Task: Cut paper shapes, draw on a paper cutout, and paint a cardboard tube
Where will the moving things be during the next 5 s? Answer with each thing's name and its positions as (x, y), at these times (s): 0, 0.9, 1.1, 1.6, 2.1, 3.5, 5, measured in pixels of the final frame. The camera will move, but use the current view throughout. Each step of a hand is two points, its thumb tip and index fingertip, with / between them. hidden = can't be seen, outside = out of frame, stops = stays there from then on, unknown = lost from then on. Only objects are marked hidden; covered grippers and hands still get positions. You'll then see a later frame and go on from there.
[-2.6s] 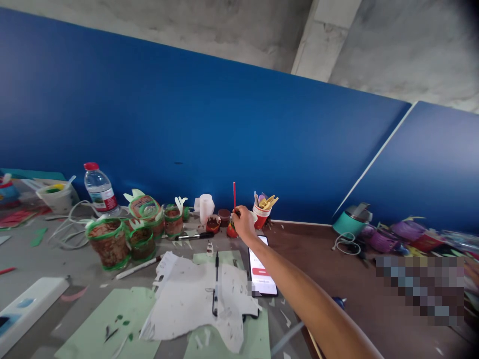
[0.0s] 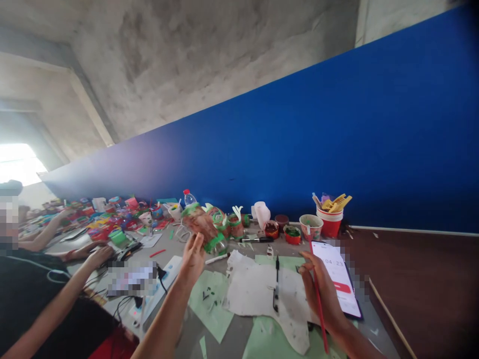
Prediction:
long red paintbrush: (318, 295) (312, 299) (315, 303) (310, 305) (315, 304) (332, 312) (347, 314)
brown cardboard tube with green rims: (204, 229) (266, 262) stops
left hand: (201, 233)/(206, 231) (260, 262)/(270, 262) (260, 263)/(270, 261) (262, 264)/(273, 261) (261, 264)/(271, 263) (261, 265)/(267, 260) (258, 264)/(265, 264)
right hand: (302, 267)/(299, 254) (300, 285)/(292, 277) (300, 285)/(291, 271) (297, 288)/(288, 269) (300, 282)/(290, 267) (301, 276)/(290, 269) (303, 270)/(293, 265)

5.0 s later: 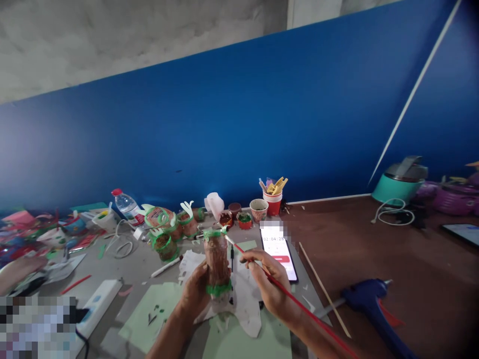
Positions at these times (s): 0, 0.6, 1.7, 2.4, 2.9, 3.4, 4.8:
left hand: (209, 266)/(217, 263) (205, 264)/(218, 267) (205, 265)/(217, 264) (211, 266)/(215, 254) (215, 267)/(218, 251) (215, 265)/(216, 249) (217, 264)/(210, 248)

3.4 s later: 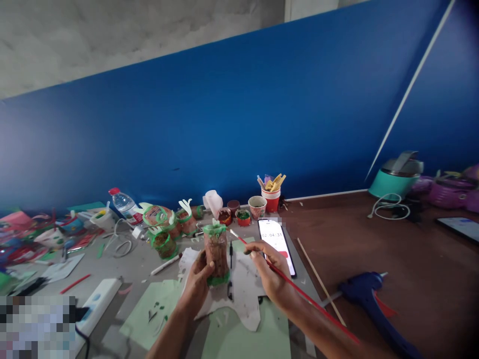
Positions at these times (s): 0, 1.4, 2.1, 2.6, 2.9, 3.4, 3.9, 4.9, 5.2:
long red paintbrush: (290, 282) (283, 293) (286, 280) (283, 287) (285, 293) (286, 291) (284, 291) (280, 302) (284, 297)
left hand: (214, 262)/(215, 246) (216, 261)/(209, 245) (215, 259)/(205, 245) (217, 261)/(207, 248) (215, 261)/(204, 247) stops
right hand: (253, 252)/(245, 253) (247, 261)/(237, 260) (251, 253)/(242, 253) (247, 261)/(238, 259) (249, 260)/(238, 259) (249, 259)/(240, 258) (248, 261)/(238, 259) (244, 274)/(232, 270) (245, 267)/(234, 265)

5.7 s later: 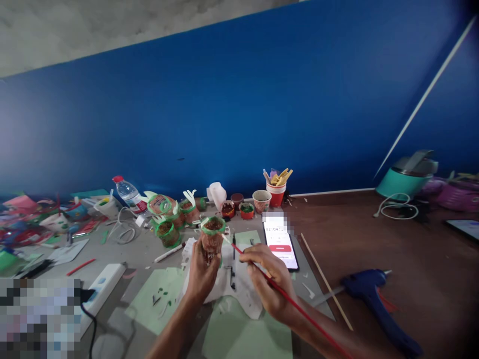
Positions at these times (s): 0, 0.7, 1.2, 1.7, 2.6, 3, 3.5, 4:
long red paintbrush: (284, 296) (285, 292) (286, 294) (275, 299) (287, 288) (270, 289) (255, 287) (268, 281)
right hand: (251, 266)/(239, 262) (252, 262)/(242, 257) (250, 261)/(240, 257) (246, 271)/(234, 266) (252, 256)/(243, 252) (249, 268)/(238, 260) (242, 276)/(230, 259) (249, 262)/(237, 252)

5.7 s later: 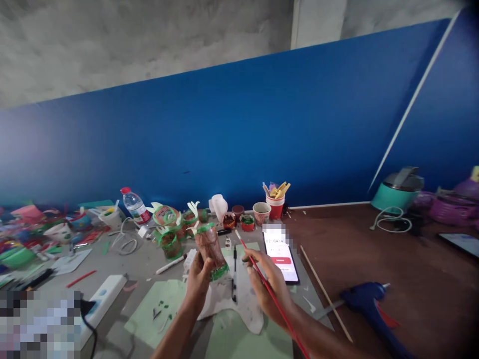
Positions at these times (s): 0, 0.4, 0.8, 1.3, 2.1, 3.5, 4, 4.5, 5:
long red paintbrush: (271, 293) (281, 272) (292, 235) (268, 199) (270, 195) hidden hidden (268, 197) hidden
right hand: (251, 268)/(244, 256) (260, 248)/(255, 242) (267, 222)/(264, 214) (261, 200)/(263, 197) (262, 200)/(265, 196) unknown

